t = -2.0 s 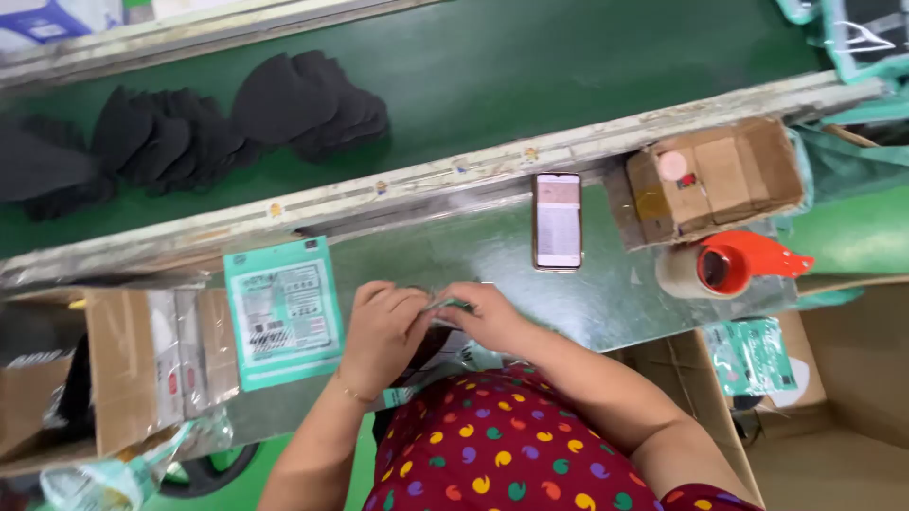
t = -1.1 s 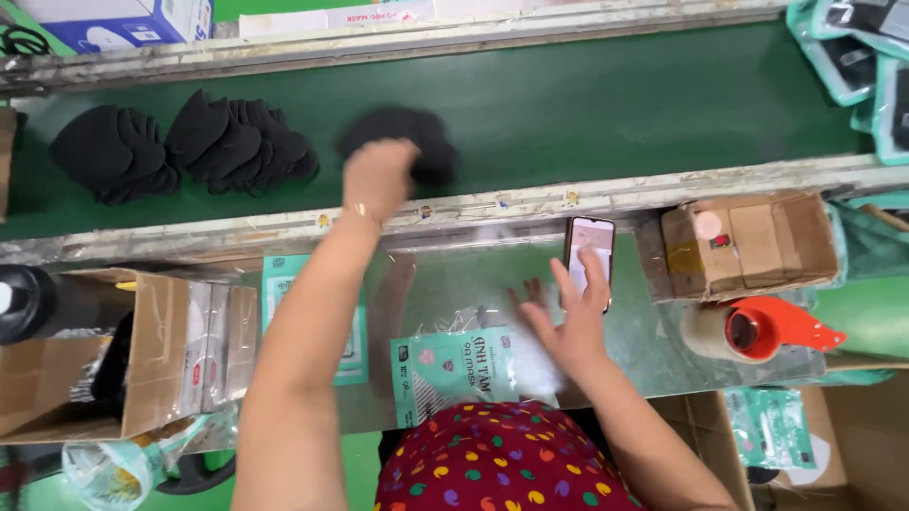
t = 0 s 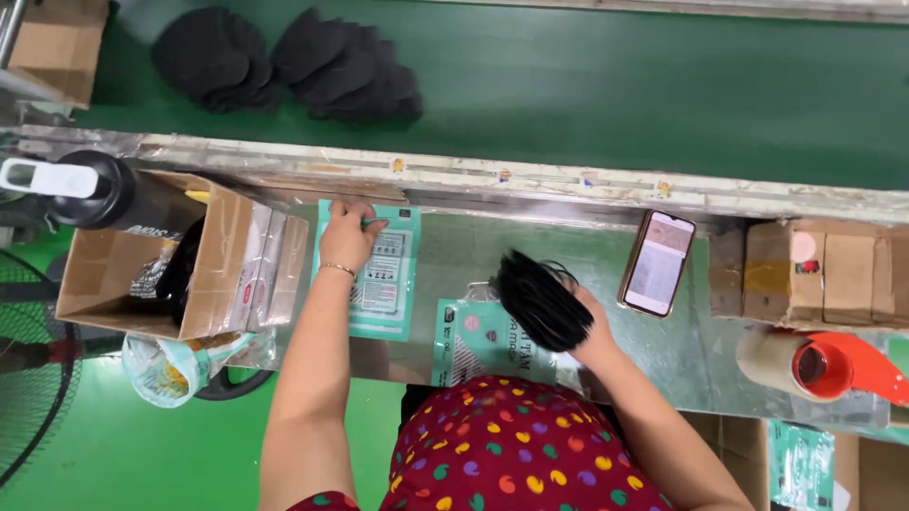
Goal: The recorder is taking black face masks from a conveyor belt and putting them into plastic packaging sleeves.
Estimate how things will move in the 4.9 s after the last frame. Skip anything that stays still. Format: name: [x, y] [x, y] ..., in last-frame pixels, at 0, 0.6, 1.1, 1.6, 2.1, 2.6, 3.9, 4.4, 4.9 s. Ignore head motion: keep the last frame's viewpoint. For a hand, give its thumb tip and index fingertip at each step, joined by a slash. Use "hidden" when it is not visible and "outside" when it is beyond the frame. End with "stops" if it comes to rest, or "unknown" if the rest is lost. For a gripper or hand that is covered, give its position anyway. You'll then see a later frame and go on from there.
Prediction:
stack of black face masks: [543, 301] [560, 273] [529, 285] [510, 314] [531, 334] [522, 318] hidden hidden hidden
stack of black face masks: [345, 71] [345, 71] [345, 71] [345, 71] [345, 71] [345, 71] [537, 288] [526, 290] [542, 272]
teal plastic packaging sleeve: [369, 270] [435, 276] [492, 322] [527, 310] [539, 334] [538, 321] hidden hidden hidden
teal plastic packaging sleeve: hidden [369, 259] [369, 259] [369, 259] [369, 259] [369, 259] [369, 259] [367, 264] [442, 259]
left hand: [381, 221]/[369, 213] [482, 318]/[498, 311] [486, 268]/[481, 269] [494, 261]/[489, 259] [524, 306]/[526, 297] [512, 283]/[515, 279] [508, 311]/[514, 243] [395, 224]/[383, 212] [465, 288]/[481, 273]
right hand: [543, 317]/[546, 293] [538, 298]/[545, 275] [519, 324]/[513, 310] [524, 325]/[520, 292] [524, 308]/[524, 302] [546, 310]/[555, 309] [523, 328]/[540, 271] [526, 308]/[523, 293] [518, 304]/[518, 288]

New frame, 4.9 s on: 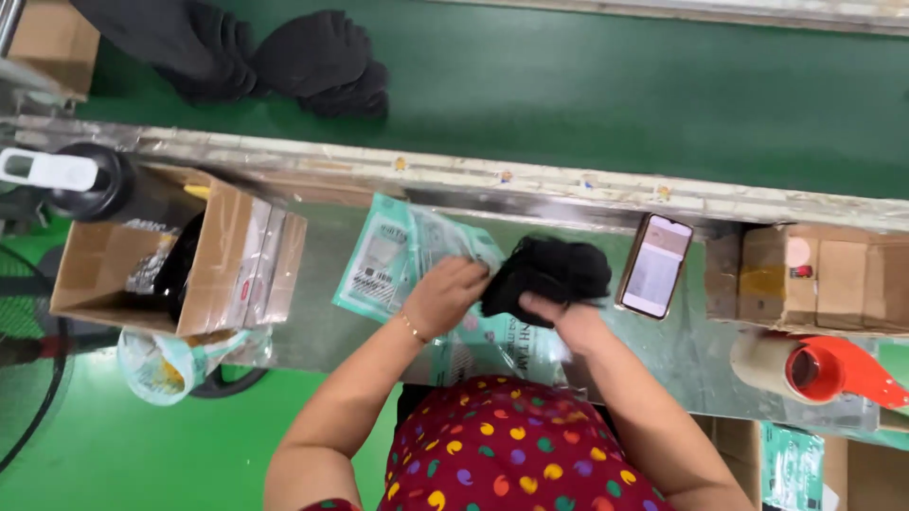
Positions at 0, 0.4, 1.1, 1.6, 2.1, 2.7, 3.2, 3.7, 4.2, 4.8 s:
stack of black face masks: [548, 277] [547, 290] [492, 331] [520, 336] [553, 278] hidden hidden hidden hidden hidden
stack of black face masks: [321, 64] [321, 64] [321, 64] [321, 64] [321, 64] [569, 287] [542, 321] [548, 306] [536, 306] [568, 274]
teal plastic packaging sleeve: [447, 263] [477, 301] [506, 318] [520, 337] [556, 274] hidden hidden hidden hidden hidden
teal plastic packaging sleeve: [378, 264] [378, 264] [378, 264] [378, 264] [378, 264] [378, 264] [378, 264] [387, 278] [427, 260] [483, 276]
left hand: [471, 292]/[486, 277] [502, 292]/[496, 256] [511, 291]/[505, 285] [524, 304]/[527, 298] [497, 224]/[495, 202] [542, 283]/[580, 266] [470, 258]/[472, 239] [410, 238]/[392, 215] [463, 284]/[469, 271] [499, 319]/[507, 313]
right hand: [523, 308]/[523, 292] [518, 318]/[519, 288] [534, 323]/[538, 303] [525, 310]/[524, 305] [628, 291]/[621, 288] [577, 295]/[606, 251] [539, 321]/[537, 284] [552, 316]/[555, 294] [525, 332]/[527, 312] [553, 300]/[550, 298]

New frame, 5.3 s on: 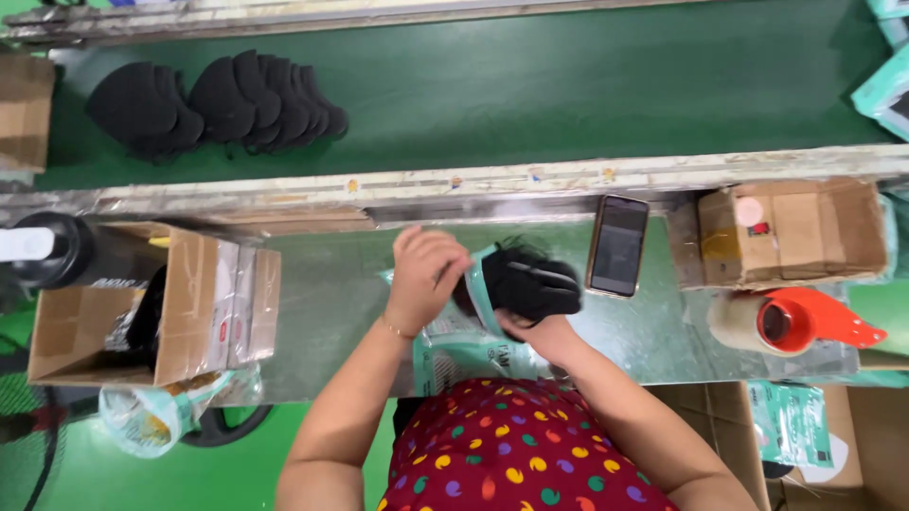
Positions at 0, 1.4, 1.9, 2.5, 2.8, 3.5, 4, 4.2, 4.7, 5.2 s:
stack of black face masks: [523, 284] [567, 334] hidden hidden hidden hidden hidden hidden hidden hidden
teal plastic packaging sleeve: [452, 294] [536, 332] hidden hidden hidden hidden hidden hidden hidden hidden
stack of teal packaging sleeves: hidden hidden [883, 450] [737, 431] [742, 437] [743, 439] outside outside [425, 323] [382, 341]
left hand: [466, 262]/[463, 263] [521, 293]/[515, 292] [507, 300]/[508, 261] [430, 291]/[427, 258] [434, 284]/[430, 254] [440, 287]/[436, 256] [495, 289]/[494, 252] [530, 284]/[556, 274] [397, 314]/[407, 290] [348, 320]/[362, 317]
right hand: [501, 313]/[505, 294] [528, 305]/[529, 299] outside [694, 448]/[713, 466] [726, 457]/[707, 466] [720, 451]/[689, 461] outside outside/[904, 426] [471, 332]/[462, 314] [395, 333]/[398, 327]

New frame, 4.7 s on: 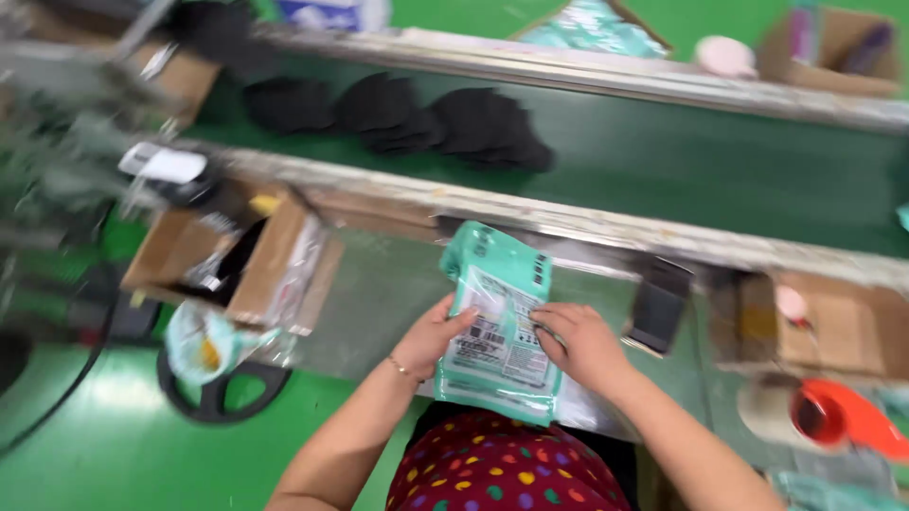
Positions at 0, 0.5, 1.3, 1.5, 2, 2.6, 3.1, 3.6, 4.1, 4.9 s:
stack of black face masks: [490, 128] [490, 128] [490, 128] [490, 128] [490, 128] [490, 128] [490, 128] [578, 251] [540, 304] [549, 324]
stack of teal packaging sleeves: [497, 324] [453, 339] [454, 342] [419, 326] [402, 301] [392, 300] stops
left hand: [473, 312]/[482, 292] [422, 317]/[433, 317] [413, 323]/[427, 323] [382, 321]/[396, 320] [374, 276]/[345, 258] [150, 390]/[174, 387] [446, 196]/[415, 163] [537, 262]/[574, 245] [518, 320]/[507, 266] [408, 261]/[392, 246]
right hand: [542, 337]/[534, 319] [465, 334]/[468, 327] [462, 350]/[460, 340] [455, 357]/[456, 349] [499, 357]/[497, 350] [474, 360]/[458, 338] [542, 342]/[540, 318] [590, 294]/[605, 243] [545, 323]/[548, 278] [552, 326]/[551, 298]

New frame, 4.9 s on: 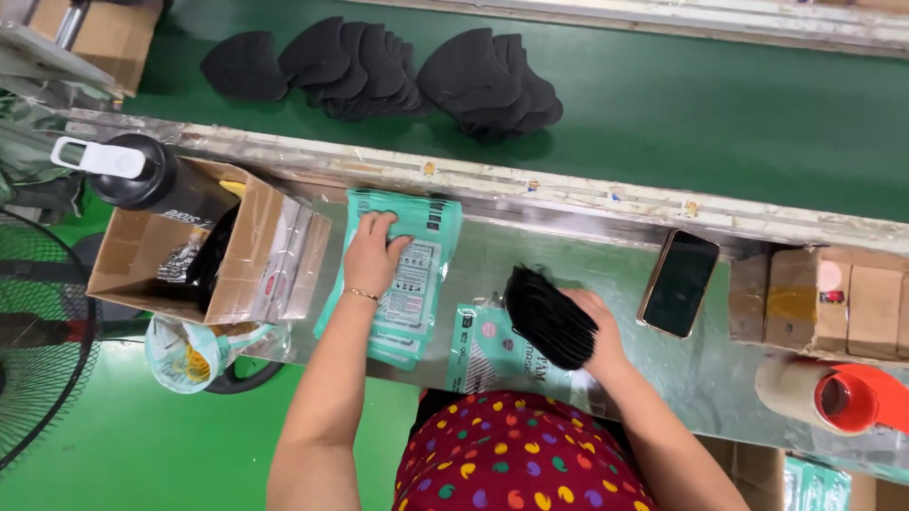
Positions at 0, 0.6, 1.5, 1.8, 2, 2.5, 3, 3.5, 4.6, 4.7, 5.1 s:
stack of black face masks: [550, 318] [555, 315] [529, 346] [498, 335] [504, 348] [513, 345] [521, 357] [884, 234] hidden hidden hidden
stack of black face masks: [490, 82] [490, 82] [490, 82] [490, 82] [490, 82] [490, 82] [490, 82] [490, 82] [550, 297] [554, 300] [564, 327]
teal plastic packaging sleeve: [398, 270] [431, 279] [516, 344] [534, 337] [537, 346] [538, 340] [550, 355] [869, 236] outside stops
left hand: [411, 238]/[396, 220] [440, 265]/[444, 253] [550, 310]/[553, 312] [510, 280]/[503, 286] [526, 291]/[517, 297] [527, 306]/[523, 295] [535, 326]/[538, 319] [530, 154]/[508, 110] [520, 311]/[525, 285] [523, 315]/[526, 290] [528, 331]/[547, 297]
right hand: [555, 323]/[558, 295] [536, 348]/[539, 317] [526, 356]/[523, 351] [655, 298]/[713, 275] [647, 295]/[711, 270] [549, 355]/[546, 315] [547, 334]/[548, 327] [817, 322]/[813, 306] [632, 342]/[664, 321] [632, 340]/[664, 319] [551, 360]/[585, 310]

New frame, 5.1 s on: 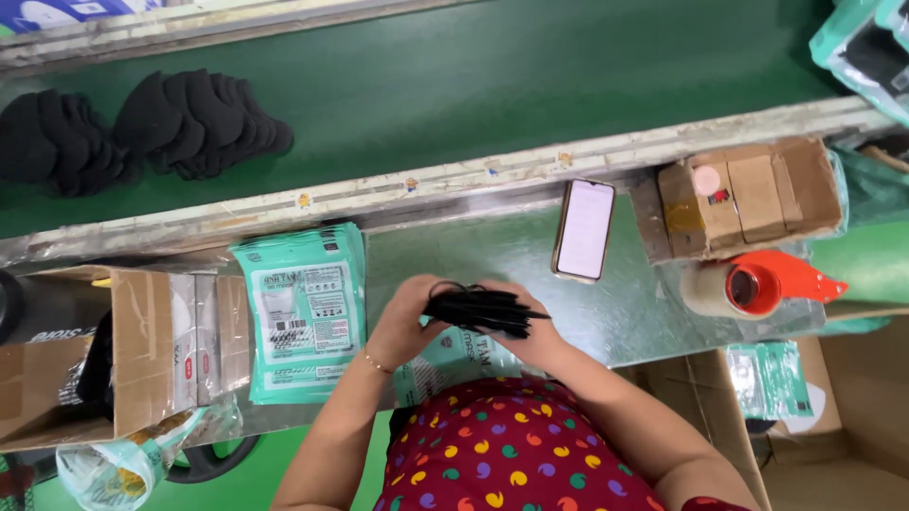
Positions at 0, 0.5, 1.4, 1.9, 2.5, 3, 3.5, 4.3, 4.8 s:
stack of black face masks: [480, 309] [466, 328] [495, 268] [457, 320] [441, 343] [449, 360] [440, 359] outside hidden
stack of black face masks: [202, 122] [202, 122] [202, 122] [202, 122] [202, 122] [202, 122] [202, 122] [202, 122] [520, 278]
teal plastic packaging sleeve: hidden [297, 321] [394, 290] [440, 348] [451, 333] [460, 357] [452, 353] outside hidden
left hand: [451, 324]/[452, 287] [408, 310]/[417, 287] [419, 337]/[434, 322] [422, 303]/[419, 303] [426, 298]/[419, 289] [452, 322]/[449, 315] [444, 324]/[438, 317] [393, 160]/[335, 100] [448, 298]/[493, 275]
right hand: [483, 343]/[497, 284] [478, 308]/[471, 273] [476, 295]/[474, 278] [461, 351]/[450, 327] [456, 338]/[447, 310] [457, 324]/[455, 314] [461, 324]/[462, 315] [701, 232]/[699, 204] [507, 304]/[522, 261]

